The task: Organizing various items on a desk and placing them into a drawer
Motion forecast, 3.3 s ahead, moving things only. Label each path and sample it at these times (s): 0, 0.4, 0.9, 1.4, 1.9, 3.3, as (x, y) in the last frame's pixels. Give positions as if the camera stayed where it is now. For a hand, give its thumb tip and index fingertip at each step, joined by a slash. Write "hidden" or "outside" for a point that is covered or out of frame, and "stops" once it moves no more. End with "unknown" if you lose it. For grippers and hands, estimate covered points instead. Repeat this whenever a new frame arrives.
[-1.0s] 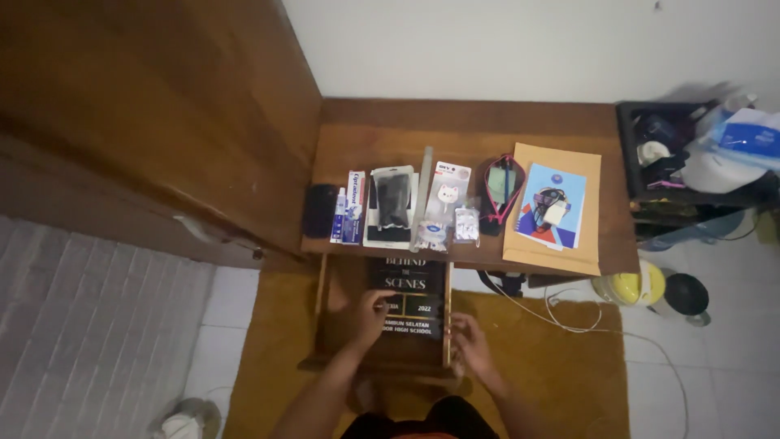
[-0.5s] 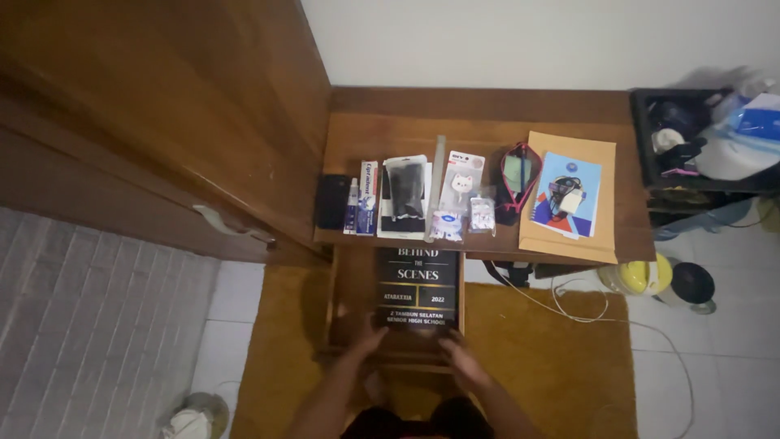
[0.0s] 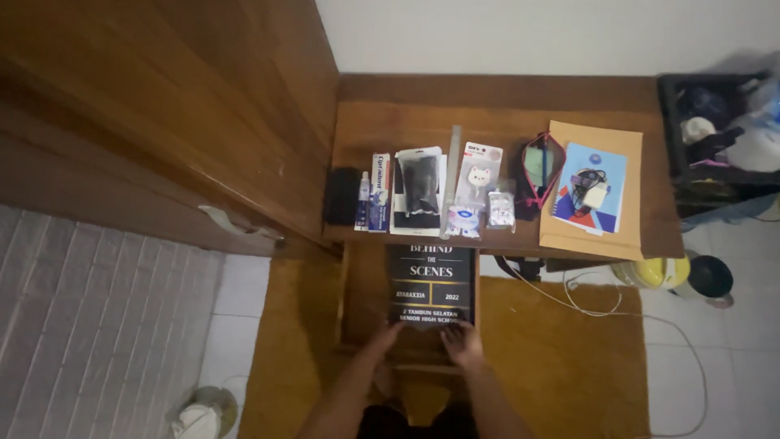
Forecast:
black "Behind the Scenes" yearbook: (430, 274) (432, 276) (426, 281) (418, 279) (408, 289) (408, 313)
left hand: (405, 321)/(395, 311) (407, 316)/(403, 311) (403, 319)/(389, 317) (380, 313)/(368, 312) (371, 313)/(361, 318) (427, 325)/(423, 299)
right hand: (457, 323)/(456, 322) (456, 327)/(456, 324) (432, 321)/(456, 327) (449, 324)/(460, 324) (449, 311)/(452, 304) (432, 325)/(443, 317)

